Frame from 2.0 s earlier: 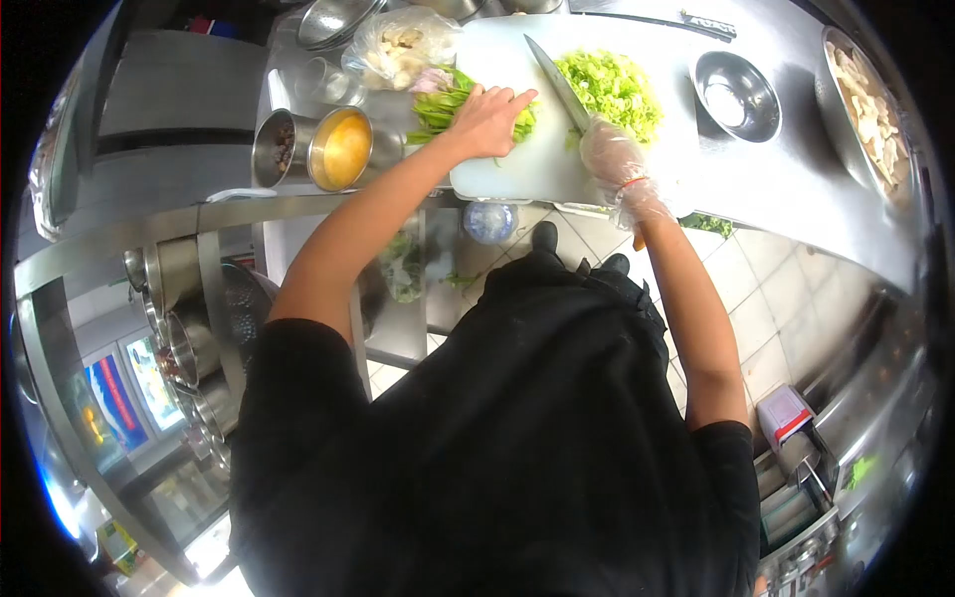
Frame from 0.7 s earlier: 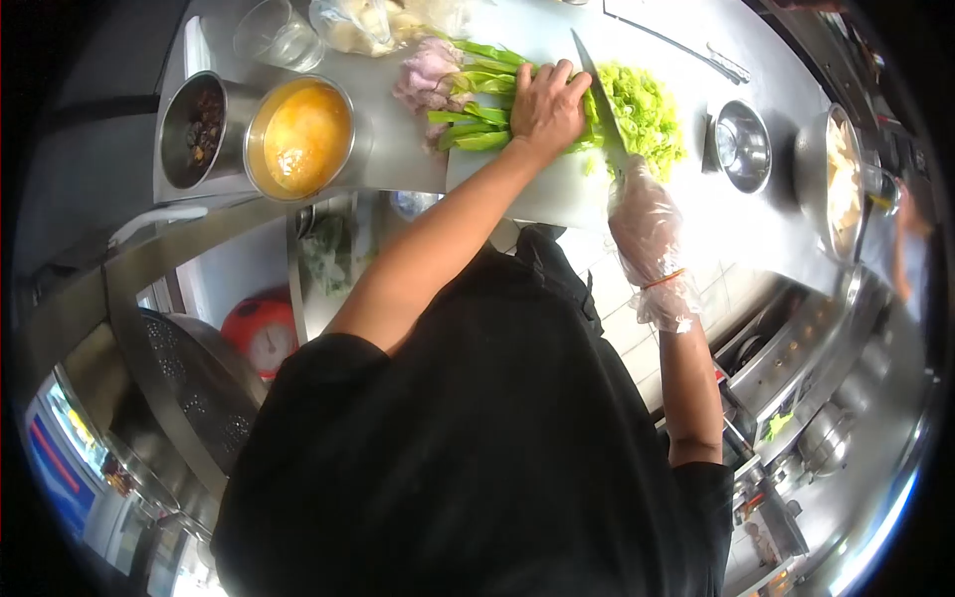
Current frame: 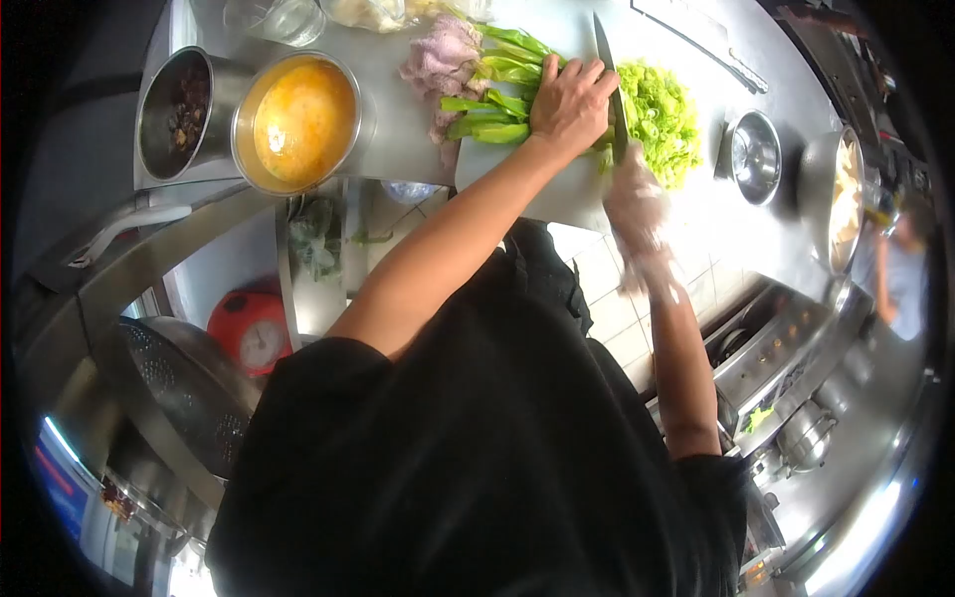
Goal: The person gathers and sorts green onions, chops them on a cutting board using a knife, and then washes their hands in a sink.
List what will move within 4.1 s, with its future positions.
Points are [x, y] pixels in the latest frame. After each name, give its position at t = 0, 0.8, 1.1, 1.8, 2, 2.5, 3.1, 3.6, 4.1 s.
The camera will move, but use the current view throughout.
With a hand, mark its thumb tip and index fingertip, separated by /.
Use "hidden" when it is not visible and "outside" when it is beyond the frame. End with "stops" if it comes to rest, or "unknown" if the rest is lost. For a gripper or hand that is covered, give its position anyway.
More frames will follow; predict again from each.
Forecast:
kitchen knife with orange handle: [618, 119] [613, 102] [621, 124] [618, 131] [609, 111] [613, 137] [611, 123] [627, 132] [618, 167]
bunch of green onions: [516, 90] [519, 90] [519, 90] [519, 93] [520, 91] [514, 93] [547, 109] [507, 117] [508, 120]
left hand: [601, 94]/[608, 83] [599, 92]/[609, 84] [595, 89]/[604, 82] [592, 87]/[599, 82] [594, 88]/[602, 84] [575, 80]/[585, 68] [580, 70]/[590, 56] [575, 102]/[582, 87] [579, 101]/[588, 95]
right hand: [616, 170]/[630, 148] [613, 158]/[615, 143] [623, 183]/[627, 168] [617, 180]/[626, 162] [616, 154]/[625, 131] [613, 180]/[620, 165] [614, 170]/[619, 151] [636, 188]/[639, 170] [627, 226]/[639, 190]

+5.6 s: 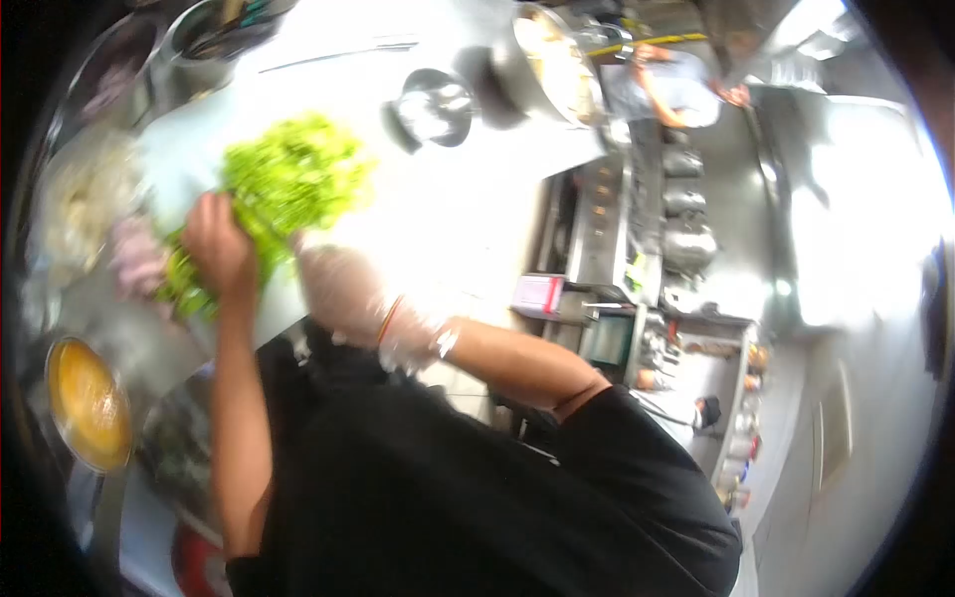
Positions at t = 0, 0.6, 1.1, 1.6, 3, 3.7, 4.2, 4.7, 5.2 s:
kitchen knife with orange handle: [273, 231] [252, 221] [274, 205] [272, 209] [272, 230] [269, 230] [245, 214] [272, 230] [245, 220]
bunch of green onions: [201, 272] [192, 275] [207, 266] [205, 268] [195, 282] [193, 283] [190, 282] stops
left hand: [233, 205]/[230, 195] [229, 208]/[229, 191] [240, 193]/[215, 186] [262, 264]/[224, 188] [231, 215]/[234, 207] [228, 218]/[231, 210] [225, 219]/[229, 211] [212, 221]/[214, 208] [213, 217]/[216, 209]
right hand: [316, 264]/[311, 240] [288, 248]/[288, 242] [299, 240]/[297, 219] [304, 243]/[305, 232] [311, 268]/[302, 247] [305, 269]/[295, 239] [280, 239]/[286, 233] [306, 270]/[304, 256] [270, 254]/[272, 241]

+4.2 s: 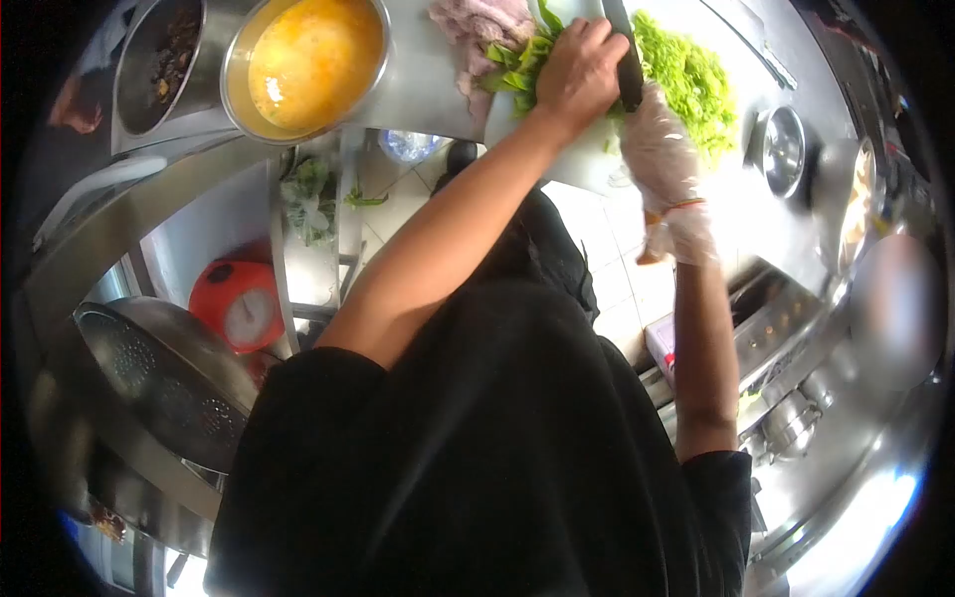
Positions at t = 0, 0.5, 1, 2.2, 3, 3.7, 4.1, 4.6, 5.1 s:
kitchen knife with orange handle: [630, 72] [645, 108] [616, 75] [640, 118] [618, 106] [609, 100] [598, 84] [657, 106] [741, 140]
bunch of green onions: [534, 66] [533, 67] [533, 64] [549, 83] [536, 81] [529, 80] [523, 75] [579, 94] [563, 108]
left hand: [609, 57]/[619, 55] [605, 47]/[613, 40] [606, 45]/[610, 43] [604, 68]/[612, 61] [597, 58]/[602, 53] [595, 58]/[597, 54] [601, 63]/[602, 49] [590, 18]/[597, 7] [563, 115]/[596, 94]
right hand: [643, 121]/[651, 122] [645, 164]/[651, 153] [616, 120]/[624, 113] [655, 188]/[663, 170] [624, 169]/[627, 166] [607, 164]/[622, 140] [602, 160]/[610, 131] [656, 160]/[657, 143] [740, 179]/[744, 161]

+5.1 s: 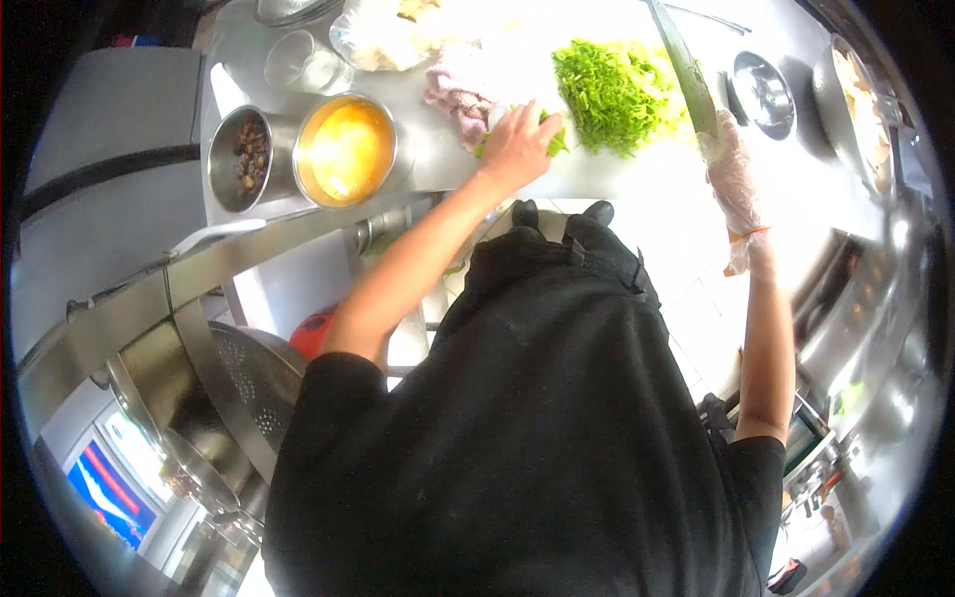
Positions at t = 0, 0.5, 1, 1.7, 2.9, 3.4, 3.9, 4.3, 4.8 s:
kitchen knife with orange handle: [697, 97] [660, 90] [745, 179] [718, 124] stops
bunch of green onions: [537, 137] [636, 163] [542, 95] [507, 110] [910, 260] hidden hidden hidden hidden
left hand: [543, 143]/[559, 117] [641, 165]/[696, 127] [548, 100]/[592, 54] [553, 89]/[551, 56] [914, 262]/[919, 256] unknown
right hand: [702, 130]/[703, 114] [707, 157]/[710, 144] [766, 245]/[769, 234] [686, 200]/[683, 175] [903, 260]/[901, 250] unknown

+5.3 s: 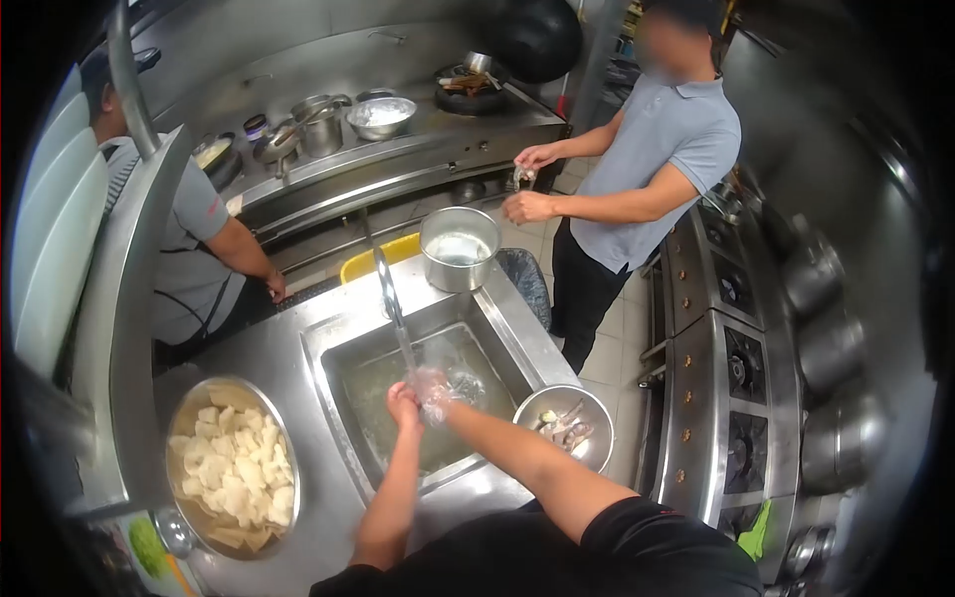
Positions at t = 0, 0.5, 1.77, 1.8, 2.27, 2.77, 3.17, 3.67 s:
left hand: [412, 384]/[416, 384] [423, 402]/[425, 397] [399, 345]/[399, 313] [398, 345]/[400, 313] [394, 413]/[392, 402] [418, 464]/[415, 450] [435, 469]/[437, 468] [389, 448]/[389, 432]
right hand: [409, 370]/[407, 382] [417, 396]/[410, 403] [416, 424]/[415, 422] [417, 426]/[415, 424] [424, 440]/[425, 433] [399, 419]/[400, 411] [397, 407]/[400, 398] [416, 450]/[419, 438]

